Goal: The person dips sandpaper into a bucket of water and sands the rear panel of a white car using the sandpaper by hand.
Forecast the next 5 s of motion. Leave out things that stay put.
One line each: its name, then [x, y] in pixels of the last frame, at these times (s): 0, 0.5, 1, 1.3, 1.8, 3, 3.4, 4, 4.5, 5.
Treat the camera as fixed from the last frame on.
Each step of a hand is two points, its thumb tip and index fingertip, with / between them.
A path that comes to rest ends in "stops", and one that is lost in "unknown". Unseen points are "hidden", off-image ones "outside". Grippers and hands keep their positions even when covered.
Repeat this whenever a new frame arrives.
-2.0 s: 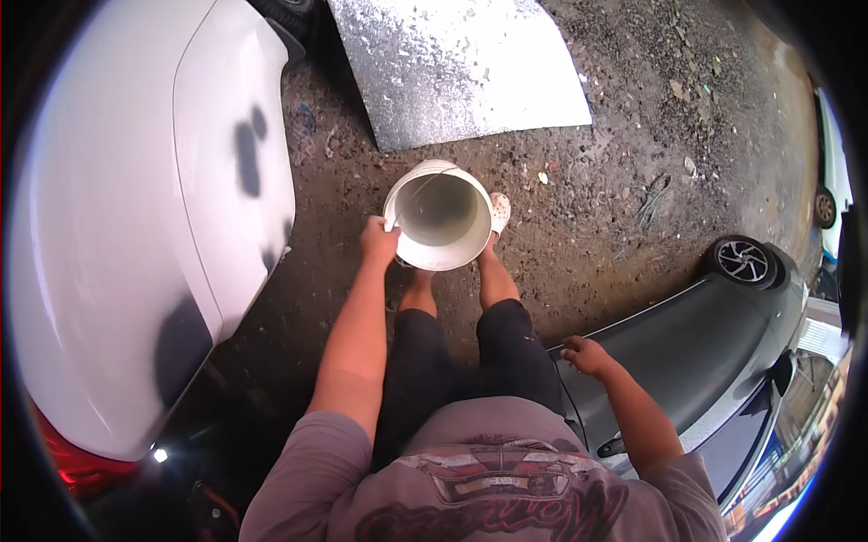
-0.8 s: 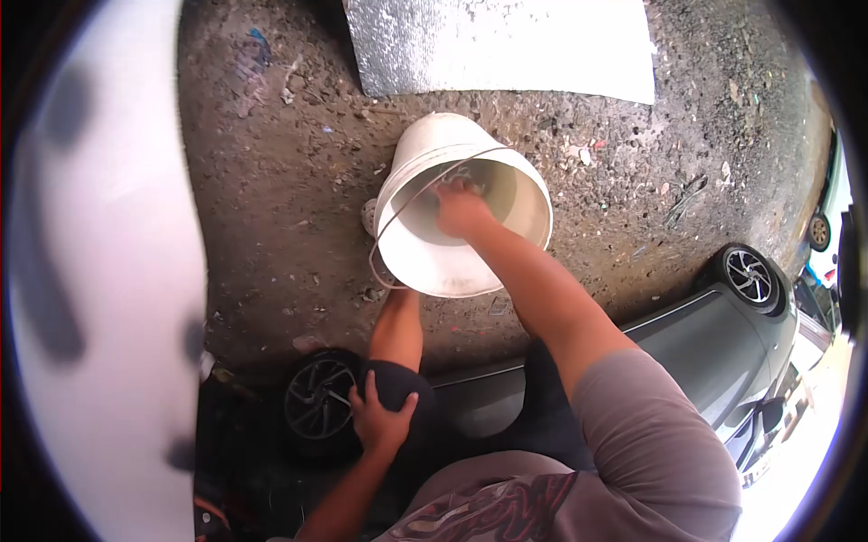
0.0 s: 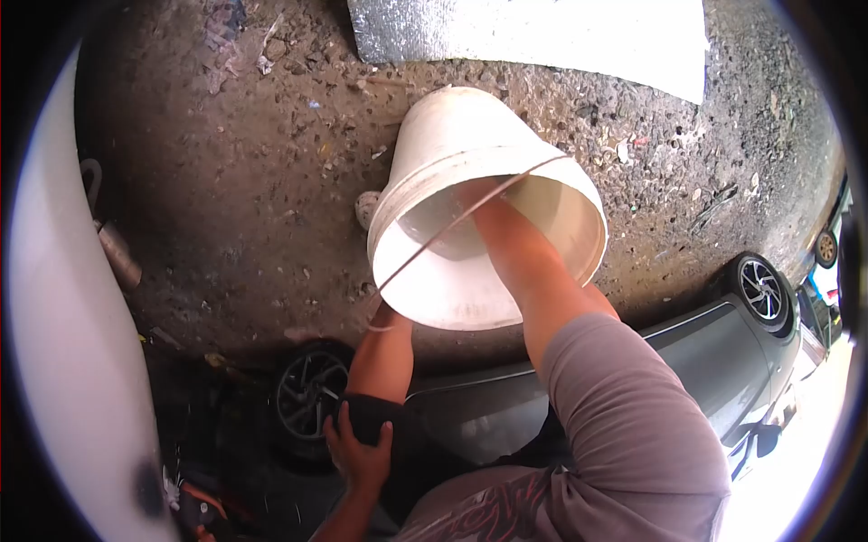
pink sanding pad: hidden [489, 250] [511, 399] [542, 529] outside [440, 343] hidden hidden hidden hidden
black sandpaper with yellow backing: hidden [522, 268] [548, 402] [568, 510] [629, 540] [484, 271] [460, 210] [481, 264] [464, 247] [455, 225]
left hand: [387, 429]/[341, 405] [408, 428]/[368, 404] [461, 442]/[426, 396] outside outside [451, 377]/[425, 339] [446, 256]/[406, 222] [451, 238]/[447, 216] [434, 237]/[428, 210] [449, 259]/[436, 220]
right hand: [453, 187]/[453, 170] [513, 246]/[503, 218] [549, 394]/[548, 367] [580, 511]/[594, 498] outside [567, 357]/[571, 320] [466, 192]/[484, 156] [507, 298]/[493, 279] [512, 188]/[512, 177] [450, 128]/[442, 116]

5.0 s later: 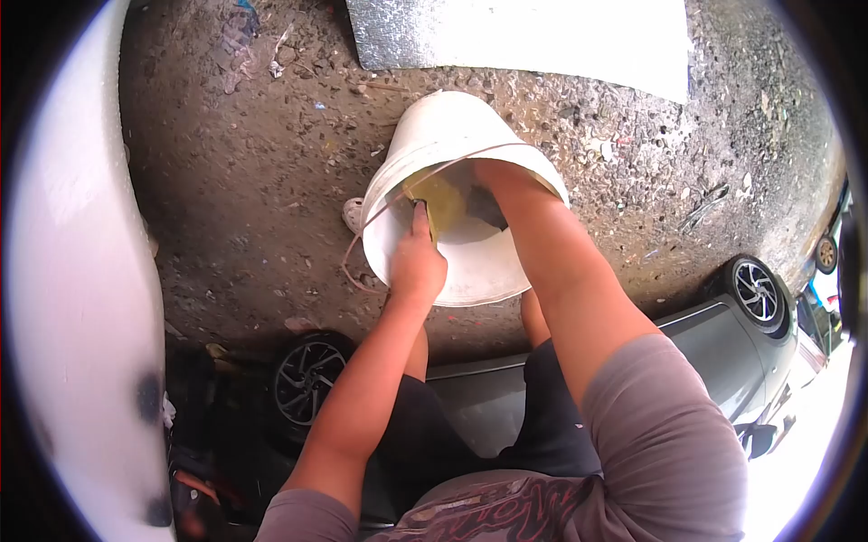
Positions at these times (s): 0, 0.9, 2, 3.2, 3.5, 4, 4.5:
black sandpaper with yellow backing: [434, 206] [457, 300] hidden outside outside outside outside
left hand: [433, 241]/[423, 206] [423, 302]/[419, 265] unknown
right hand: [435, 127]/[430, 116] [473, 267]/[464, 237] unknown

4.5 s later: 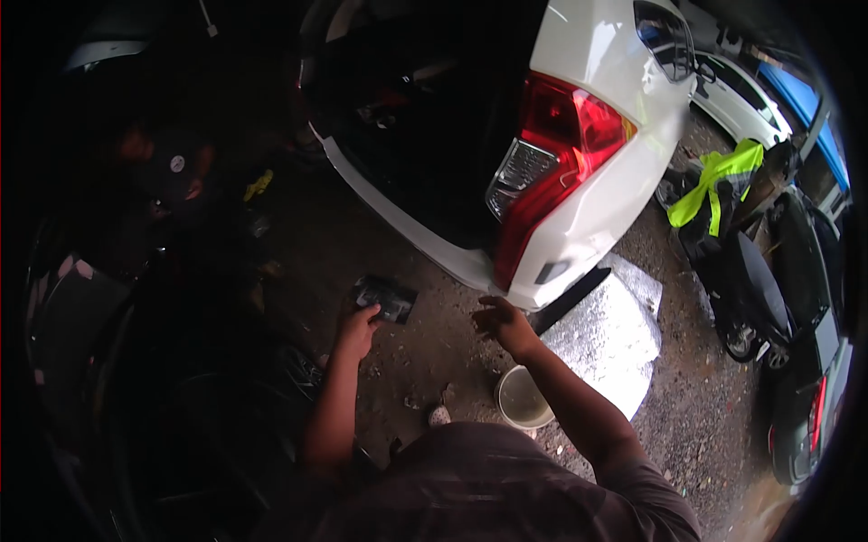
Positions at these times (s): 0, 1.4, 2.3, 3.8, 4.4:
black sandpaper with yellow backing: [385, 299] [328, 322] [371, 341] [572, 377] [572, 395]
left hand: [377, 308]/[368, 290] [313, 318]/[317, 319] [359, 344]/[363, 340] [550, 411]/[560, 385] [581, 413]/[583, 369]
right hand: [484, 317]/[480, 302] [341, 312]/[339, 305] [386, 356]/[372, 336] [578, 378]/[560, 371] [576, 393]/[559, 387]

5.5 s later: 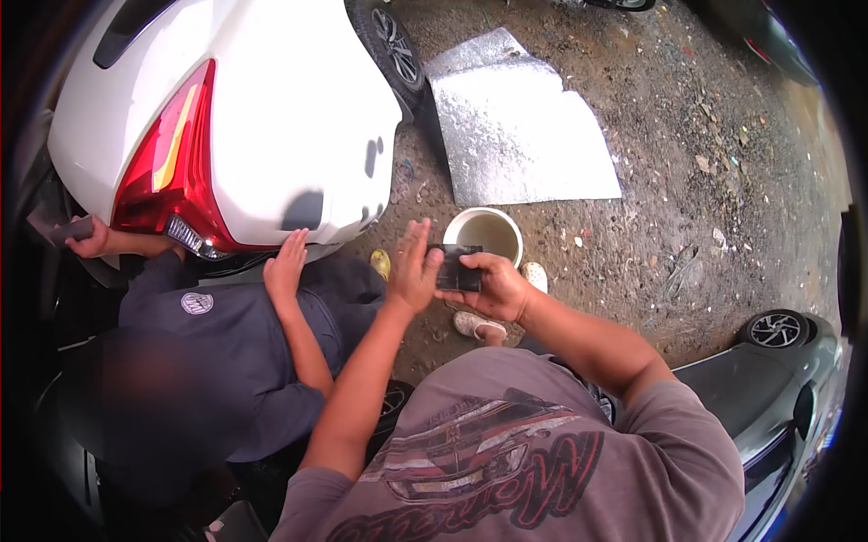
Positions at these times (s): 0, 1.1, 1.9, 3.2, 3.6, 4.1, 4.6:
black sandpaper with yellow backing: [456, 267] [510, 253] [537, 272] [518, 284] [508, 257] [520, 221] [530, 244]
left hand: [442, 253]/[429, 220] [314, 191]/[295, 152] [372, 211]/[366, 177] [497, 240]/[496, 245] [453, 190]/[453, 204] [270, 163]/[265, 145] [320, 176]/[305, 135]
right hand: [462, 256]/[439, 254] [518, 251]/[504, 246] [545, 269]/[537, 272] [520, 283]/[515, 279] [515, 256]/[507, 247] [527, 219]/[514, 212] [539, 243]/[527, 236]

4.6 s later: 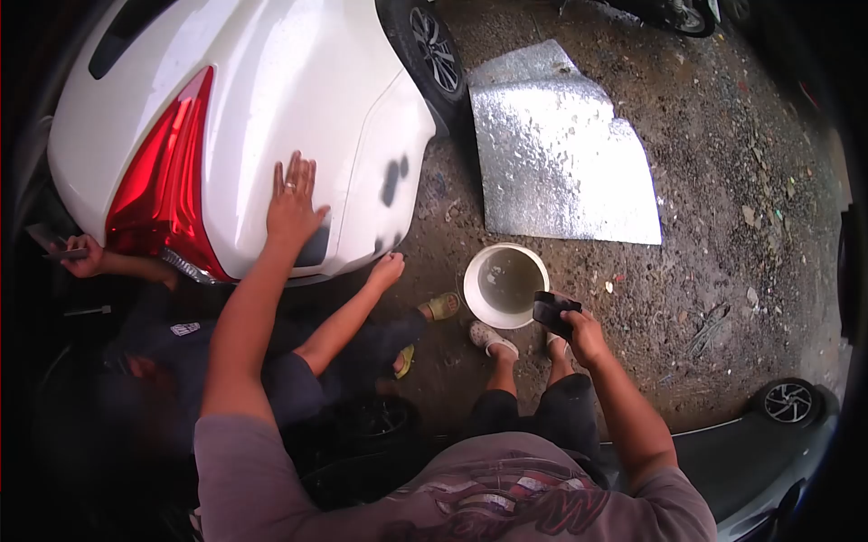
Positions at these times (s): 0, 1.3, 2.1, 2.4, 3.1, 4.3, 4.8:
black sandpaper with yellow backing: [555, 313] [521, 291] [514, 286] [525, 268] [303, 232] [293, 229] [291, 241]
left hand: [326, 207]/[311, 160] [399, 244]/[405, 215] [381, 219]/[372, 179] [298, 255]/[288, 204] [247, 255]/[238, 219] [247, 259]/[247, 237] [247, 259]/[249, 235]
right hand: [565, 315]/[553, 302] [524, 293]/[521, 282] [518, 288]/[511, 274] [528, 270]/[529, 264] [298, 246]/[312, 221] [285, 252]/[300, 220] [281, 265]/[298, 234]

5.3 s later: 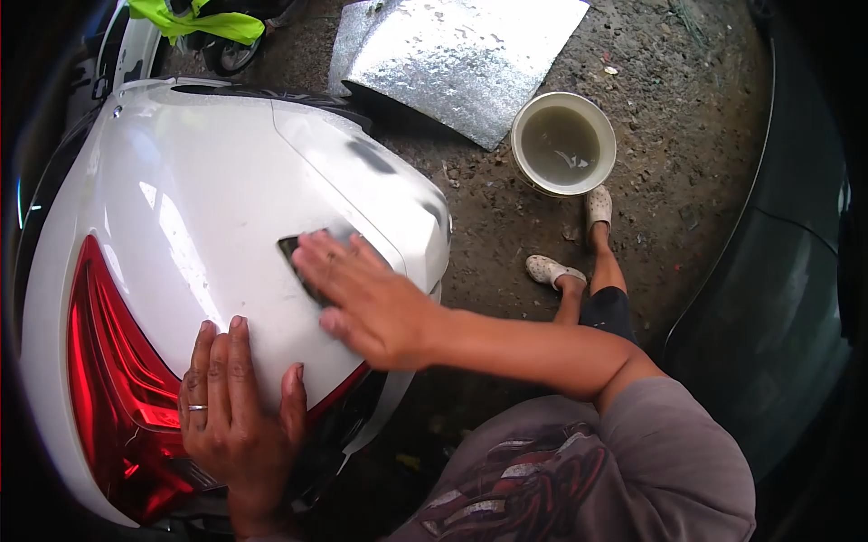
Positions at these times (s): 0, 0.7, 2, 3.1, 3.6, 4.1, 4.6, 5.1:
black sandpaper with yellow backing: [305, 266] [270, 235] hidden hidden hidden hidden hidden [335, 305]
left hand: [283, 363]/[235, 323] [271, 372]/[237, 328] [257, 374]/[235, 333] stops
right hand: [324, 318]/[300, 253] [284, 283]/[267, 225] [292, 360]/[257, 283] [342, 310]/[329, 246] [318, 281]/[308, 218] [333, 293]/[320, 223] [343, 339]/[332, 253] [316, 347]/[298, 265]

